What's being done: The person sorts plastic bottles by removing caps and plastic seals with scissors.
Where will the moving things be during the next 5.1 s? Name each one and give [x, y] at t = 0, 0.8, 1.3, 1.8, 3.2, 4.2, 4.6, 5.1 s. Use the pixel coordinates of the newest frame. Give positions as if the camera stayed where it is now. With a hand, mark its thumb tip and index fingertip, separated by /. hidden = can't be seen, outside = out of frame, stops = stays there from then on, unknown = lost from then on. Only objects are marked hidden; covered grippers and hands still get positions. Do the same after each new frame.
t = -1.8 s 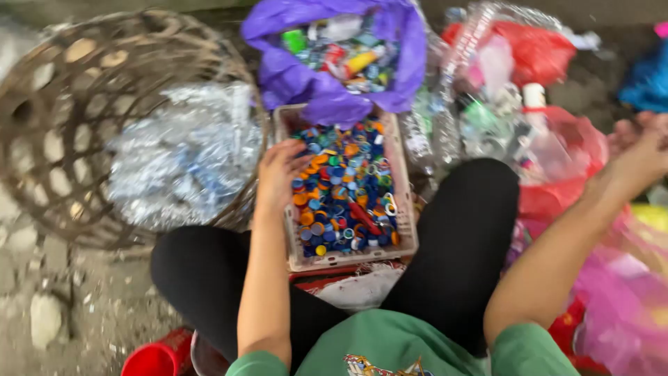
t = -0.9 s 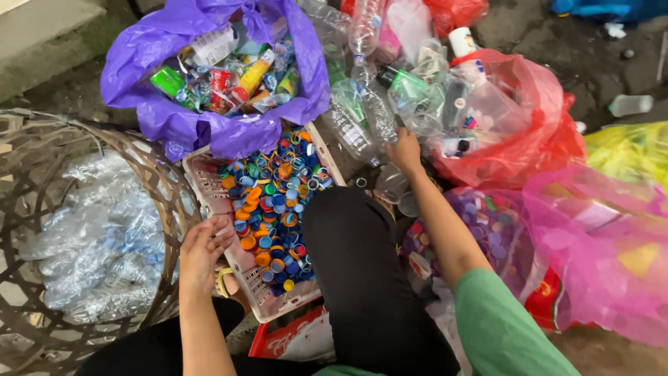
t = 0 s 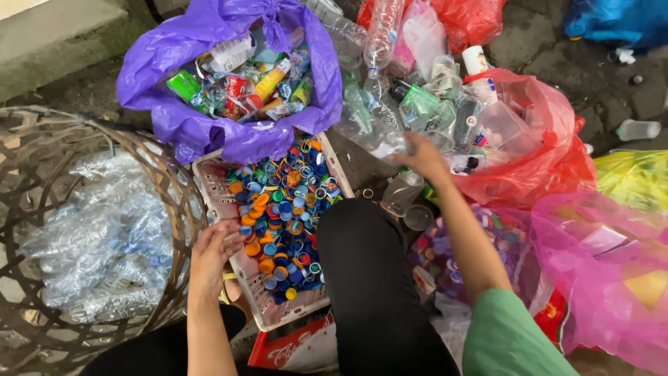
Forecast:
clear plastic bottle with blue label: [367, 125] [270, 220] [186, 219] [208, 234] [181, 223] [224, 226] [201, 246] [204, 241]
red-handled cutting tool: [324, 244] [324, 244] [338, 231] hidden [292, 209] [260, 213] [246, 249] [238, 244]
left hand: [222, 229]/[229, 224] [314, 239]/[243, 184] [156, 193]/[150, 194] [182, 197]/[185, 192] [126, 203]/[153, 185] [187, 188]/[200, 180] [184, 201]/[178, 184] [190, 200]/[181, 196]
right hand: [394, 160]/[407, 134] [247, 212]/[275, 144] [324, 220]/[331, 201] [327, 224]/[327, 210] [308, 198]/[291, 178] [265, 193]/[257, 183] [255, 237]/[226, 207] [253, 232]/[223, 215]

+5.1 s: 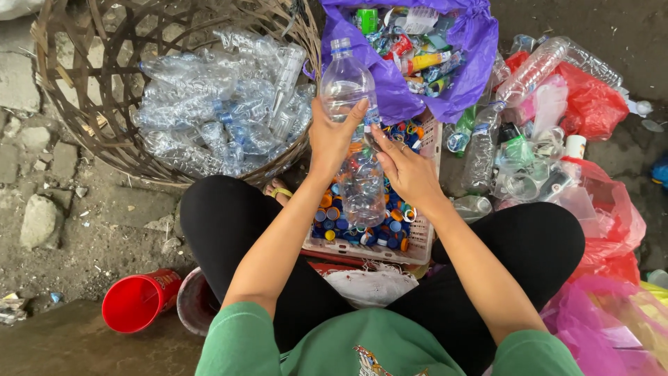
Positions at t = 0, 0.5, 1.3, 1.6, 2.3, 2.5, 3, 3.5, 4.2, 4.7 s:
clear plastic bottle with blue label: [353, 136] [353, 140] [354, 136] [352, 134] [352, 133] [353, 132] [355, 137] [356, 134] [359, 140] [380, 147]
red-handled cutting tool: [382, 153] hidden hidden hidden hidden hidden hidden hidden [417, 122] [416, 162]
left hand: [369, 100]/[335, 97] [356, 93]/[325, 104] [367, 96]/[327, 100] [365, 95]/[326, 100] [366, 93]/[325, 97] [367, 96]/[324, 99] [361, 95]/[321, 103] [370, 96]/[326, 100] [337, 82]/[343, 88] [362, 94]/[370, 98]
right hand: [380, 155]/[369, 129] [386, 146]/[372, 121] [381, 148]/[370, 121] [381, 146]/[371, 118] [386, 151]/[373, 125] [383, 147]/[369, 125] [397, 139]/[385, 109] [385, 145]/[378, 112] [415, 125]/[412, 109] [400, 134]/[403, 132]

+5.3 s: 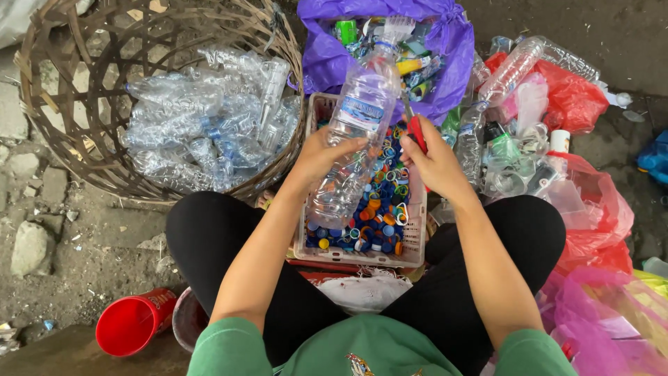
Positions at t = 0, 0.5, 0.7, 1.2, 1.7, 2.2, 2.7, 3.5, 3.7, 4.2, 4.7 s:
red-handled cutting tool: [415, 132] [401, 143] [410, 136] [411, 135] [402, 126] [401, 125] [401, 133] [383, 135] [381, 134] [383, 140] [384, 138]
left hand: [371, 143]/[355, 138] [354, 139]/[346, 137] [352, 141]/[345, 136] [368, 146]/[353, 138] [362, 144]/[352, 132] [356, 144]/[348, 138] [360, 148]/[347, 141] [360, 146]/[347, 138] [356, 147]/[347, 141] stops
right hand: [403, 139]/[404, 119] [385, 152]/[399, 134] [394, 146]/[411, 128] [399, 144]/[418, 127] [390, 134]/[413, 121] [384, 127]/[401, 129] [386, 143]/[410, 129] [369, 135]/[390, 137] [375, 129]/[385, 142] [368, 142]/[390, 137] [368, 136]/[383, 149]

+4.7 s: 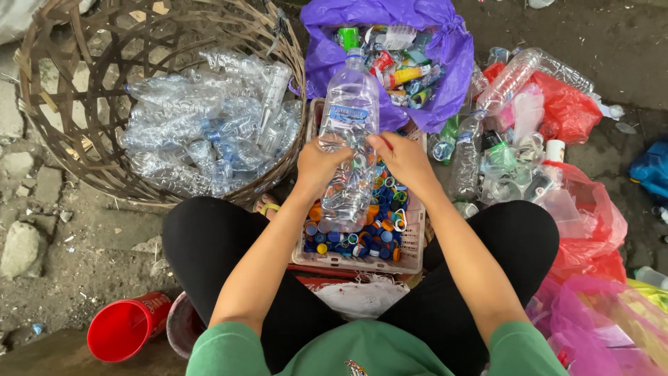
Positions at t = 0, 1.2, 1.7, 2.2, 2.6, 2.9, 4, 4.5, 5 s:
clear plastic bottle with blue label: [349, 144] [362, 158] [356, 145] [357, 151] [353, 144] [352, 142] [366, 148] [354, 130] [358, 134]
red-handled cutting tool: [385, 142] [399, 127] [387, 146] [389, 141] [385, 147] [385, 145] [422, 117] [411, 121] [413, 120]
left hand: [355, 153]/[345, 147] [371, 167]/[358, 160] [359, 154]/[352, 146] [367, 166]/[359, 157] [356, 156]/[352, 145] [360, 160]/[355, 147] [377, 157]/[373, 148] [359, 146]/[353, 132] [358, 149]/[354, 137]
right hand: [370, 140]/[384, 152] [385, 124]/[401, 132] [372, 147]/[391, 149] [374, 141]/[394, 146] [371, 146]/[391, 153] [370, 144]/[389, 149] [411, 106]/[416, 124] [404, 120]/[407, 111] [405, 125]/[404, 100]

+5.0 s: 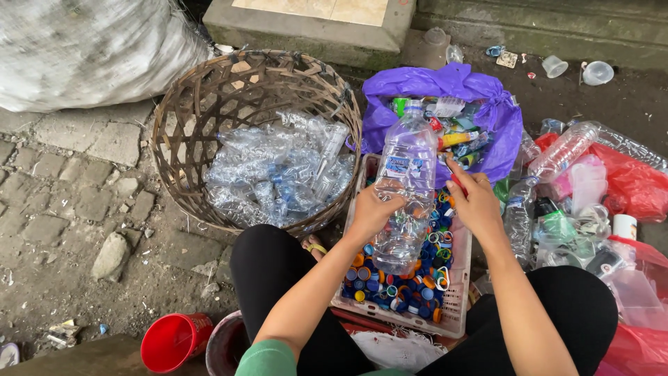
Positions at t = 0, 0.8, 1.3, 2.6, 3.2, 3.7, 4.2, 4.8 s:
clear plastic bottle with blue label: [405, 189] [405, 191] [405, 193] [405, 194] [403, 192] [400, 190] [387, 179] [397, 190]
red-handled cutting tool: [457, 182] [462, 185] [466, 185] [463, 184] [462, 190] [462, 193] [446, 194] [431, 202]
left hand: [404, 202]/[402, 192] [405, 202]/[402, 194] [406, 203]/[401, 197] [407, 205]/[401, 199] [404, 203]/[398, 197] [402, 198]/[394, 192] [393, 184]/[386, 182] [401, 205]/[396, 197]
right hand: [450, 185]/[449, 164] [456, 190]/[454, 157] [463, 190]/[456, 157] [458, 191]/[453, 166] [452, 195]/[456, 162] [445, 196]/[468, 175] [442, 194]/[441, 187] [417, 204]/[433, 200]

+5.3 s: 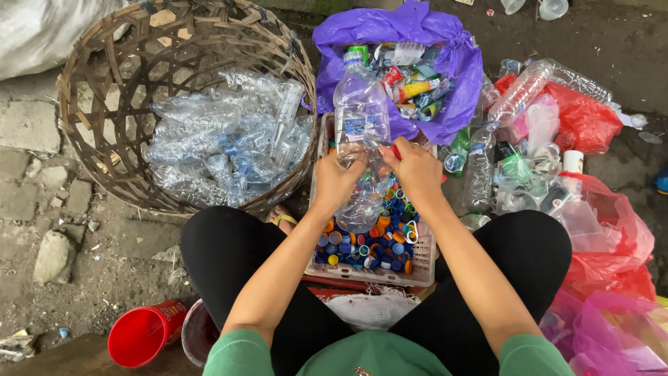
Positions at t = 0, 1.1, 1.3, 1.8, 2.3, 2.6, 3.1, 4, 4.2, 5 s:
clear plastic bottle with blue label: [360, 144] [364, 148] [364, 148] [361, 152] [368, 154] [367, 160] [363, 154] [358, 152] [360, 155] [361, 147]
red-handled cutting tool: [395, 153] [391, 149] [390, 150] [427, 129] [395, 150] hidden hidden [399, 155] [394, 154] [401, 157]
left hand: [368, 161]/[367, 153] [369, 164]/[364, 156] [370, 162]/[364, 154] [365, 164]/[360, 156] [372, 172]/[365, 168] [370, 167]/[363, 162] [373, 167]/[363, 161] [367, 162]/[358, 155] [368, 166]/[358, 158] [367, 169]/[354, 160]
right hand: [379, 152]/[397, 152] [387, 154]/[374, 132] [387, 152]/[374, 133] [423, 128]/[414, 102] [391, 153]/[379, 128] [404, 137]/[393, 111] [396, 148]/[386, 123] [385, 155]/[386, 117] [384, 153]/[373, 134] [390, 156]/[400, 112]

